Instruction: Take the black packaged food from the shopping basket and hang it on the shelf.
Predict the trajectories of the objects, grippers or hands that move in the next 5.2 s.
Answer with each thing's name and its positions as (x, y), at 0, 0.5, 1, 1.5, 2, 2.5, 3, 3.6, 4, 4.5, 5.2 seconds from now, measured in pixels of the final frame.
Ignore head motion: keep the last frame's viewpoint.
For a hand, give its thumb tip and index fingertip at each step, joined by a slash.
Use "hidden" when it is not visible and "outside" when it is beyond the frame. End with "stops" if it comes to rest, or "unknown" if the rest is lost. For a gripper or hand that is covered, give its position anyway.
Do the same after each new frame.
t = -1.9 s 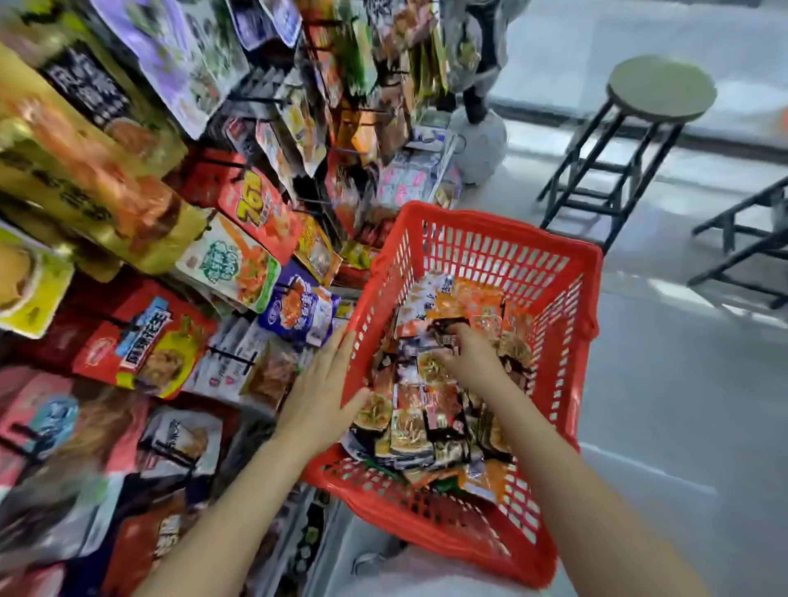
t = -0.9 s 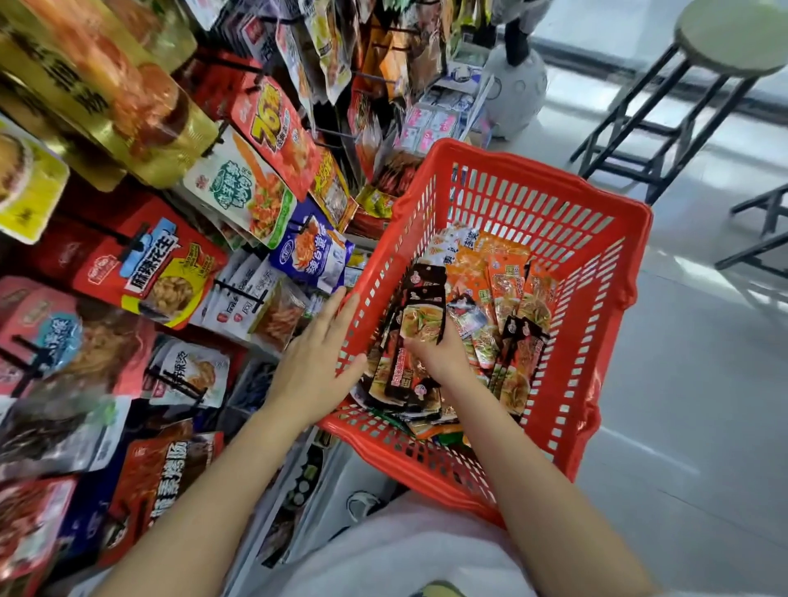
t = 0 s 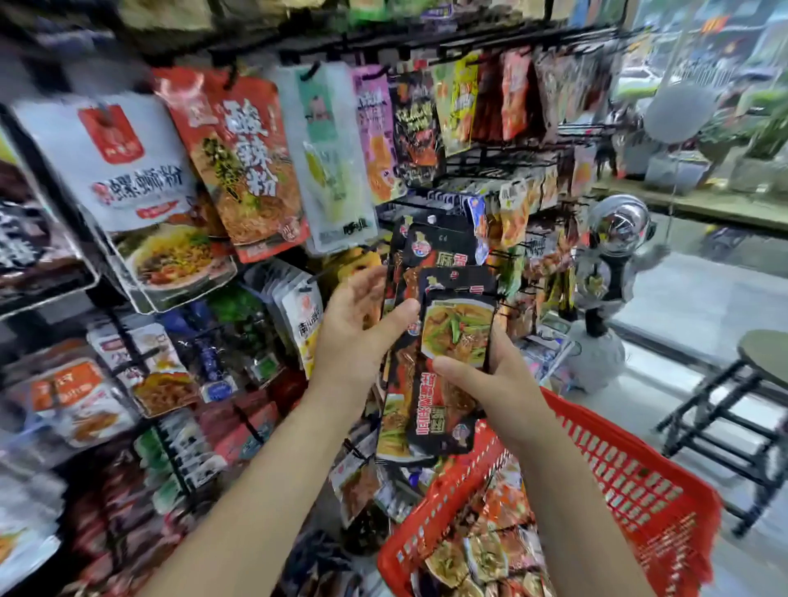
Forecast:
bunch of black snack packets: (437, 345) (300, 240) outside outside hidden outside hidden outside outside outside outside
left hand: (420, 305)/(392, 276) (284, 173)/(309, 174) outside unknown
right hand: (430, 359)/(440, 319) (293, 232)/(311, 155) outside outside unknown

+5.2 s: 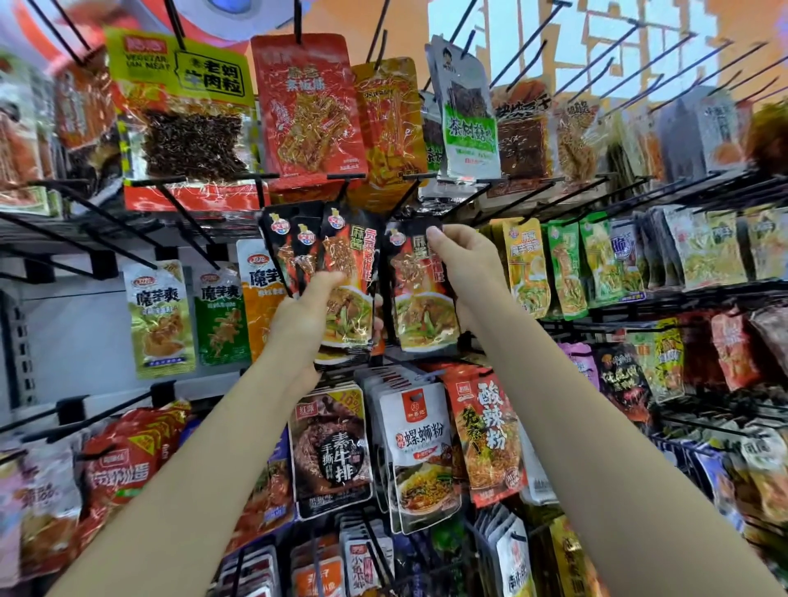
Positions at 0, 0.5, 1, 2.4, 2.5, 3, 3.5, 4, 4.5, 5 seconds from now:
bunch of black snack packets: (337, 281) (331, 277) (326, 285) (344, 284) (347, 286) (345, 287) (351, 286) (406, 276) (429, 277) (407, 286)
left hand: (341, 254)/(329, 291) (342, 259)/(307, 284) (345, 248)/(352, 288) (367, 281)/(335, 283) (371, 282)/(342, 279) (345, 256)/(344, 258) (355, 267)/(363, 284) (405, 269)/(388, 251) (410, 287)/(395, 234) (397, 289)/(392, 245)
right hand: (427, 227)/(426, 238) (425, 214)/(433, 224) (420, 217)/(419, 226) (425, 220)/(427, 242) (428, 223)/(438, 236) (422, 221)/(437, 252) (418, 213)/(436, 234) (424, 223)/(426, 255) (427, 225)/(434, 239) (420, 278)/(426, 248)

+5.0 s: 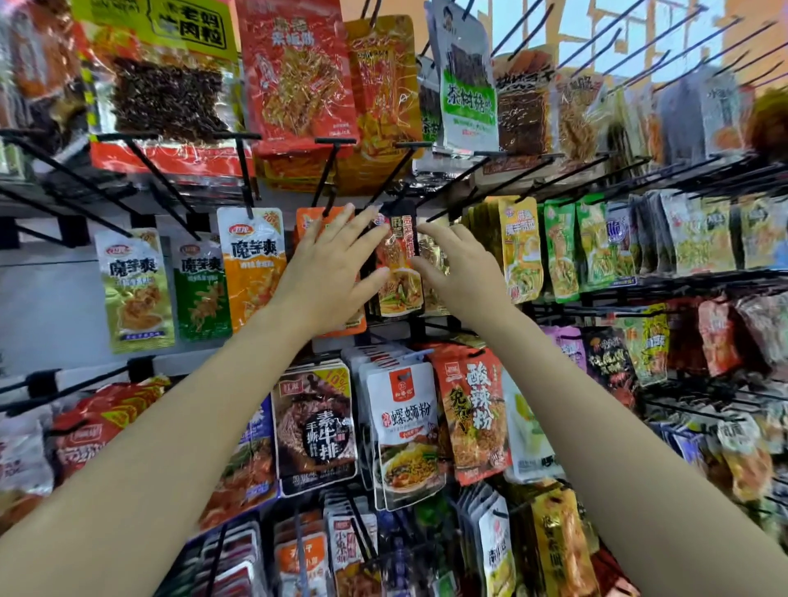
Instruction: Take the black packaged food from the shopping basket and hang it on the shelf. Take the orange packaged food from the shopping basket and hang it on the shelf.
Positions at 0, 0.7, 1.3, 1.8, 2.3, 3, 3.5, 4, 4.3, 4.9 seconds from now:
bunch of black snack packets: hidden outside outside outside outside outside outside outside outside (423, 399)
left hand: (387, 265)/(383, 219) outside outside outside outside outside outside outside outside (459, 414)/(424, 392)
right hand: (412, 255)/(419, 223) outside outside outside outside outside outside outside outside (448, 420)/(462, 401)

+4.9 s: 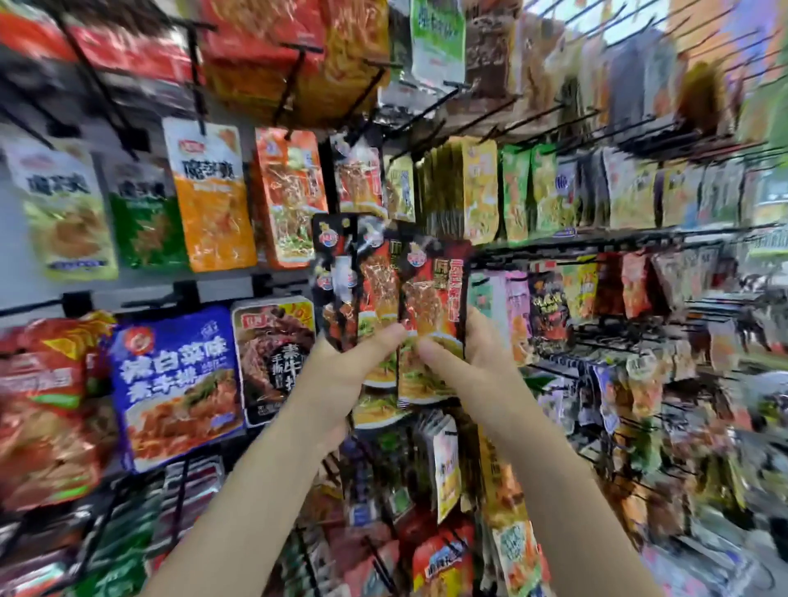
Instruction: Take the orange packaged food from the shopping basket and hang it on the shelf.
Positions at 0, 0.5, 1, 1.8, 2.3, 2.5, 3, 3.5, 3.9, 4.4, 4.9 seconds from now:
bunch of black snack packets: (388, 320) (303, 216) (276, 157) (269, 173) (268, 171) (277, 173) (288, 169) (280, 182) (278, 175) (279, 178) (263, 170)
left hand: (425, 321)/(388, 314) (332, 206)/(323, 210) (309, 169)/(304, 169) (313, 114)/(281, 161) (290, 162)/(317, 198) (303, 171)/(307, 181) (334, 161)/(318, 153) (301, 153)/(301, 161) (314, 150)/(298, 164) (308, 162)/(301, 160) (287, 113)/(299, 154)
right hand: (412, 334)/(425, 320) (381, 149)/(382, 165) (378, 108)/(382, 150) (369, 111)/(363, 139) (385, 106)/(410, 141) (388, 114)/(411, 145) (324, 129)/(348, 171) (359, 141)/(365, 145) (388, 104)/(390, 136) (382, 112)/(385, 142) (348, 129)/(348, 159)

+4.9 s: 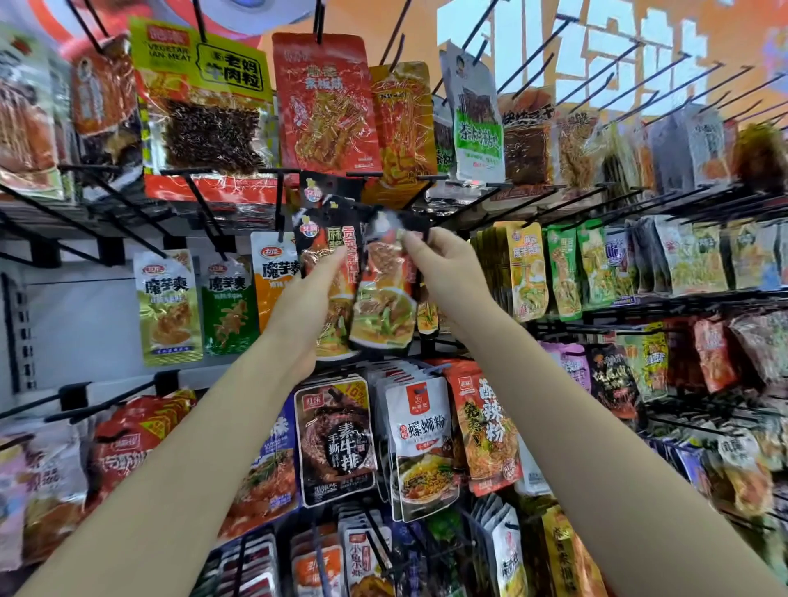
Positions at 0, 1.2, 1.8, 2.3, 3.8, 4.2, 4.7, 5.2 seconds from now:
bunch of black snack packets: (330, 271) (332, 271) (340, 268) (342, 248) (434, 272) (436, 275) (415, 282) (420, 288)
left hand: (354, 234)/(360, 257) (360, 246)/(339, 266) (367, 260)/(345, 264) (374, 256)/(374, 267) (418, 287)/(406, 226) (422, 278)/(410, 227) (390, 294)/(382, 251) (539, 384)/(531, 349)
right hand: (403, 235)/(403, 259) (417, 237)/(417, 255) (434, 218)/(454, 245) (401, 234)/(400, 261) (438, 211)/(448, 246) (436, 221)/(442, 250) (410, 280)/(416, 244) (564, 364)/(566, 340)

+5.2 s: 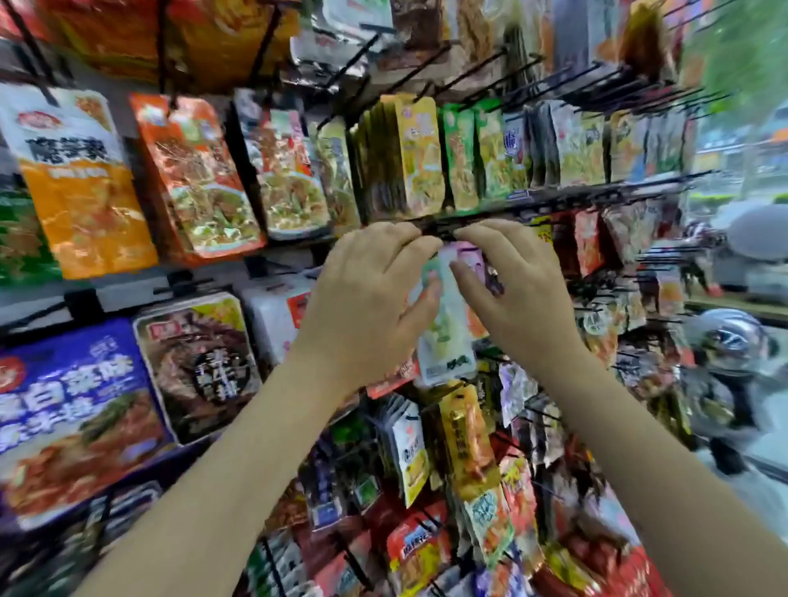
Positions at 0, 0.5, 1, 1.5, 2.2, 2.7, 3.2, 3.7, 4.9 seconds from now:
left hand: (432, 279)/(425, 242) outside outside outside outside outside outside outside outside
right hand: (459, 255)/(462, 230) outside outside outside outside outside outside outside outside

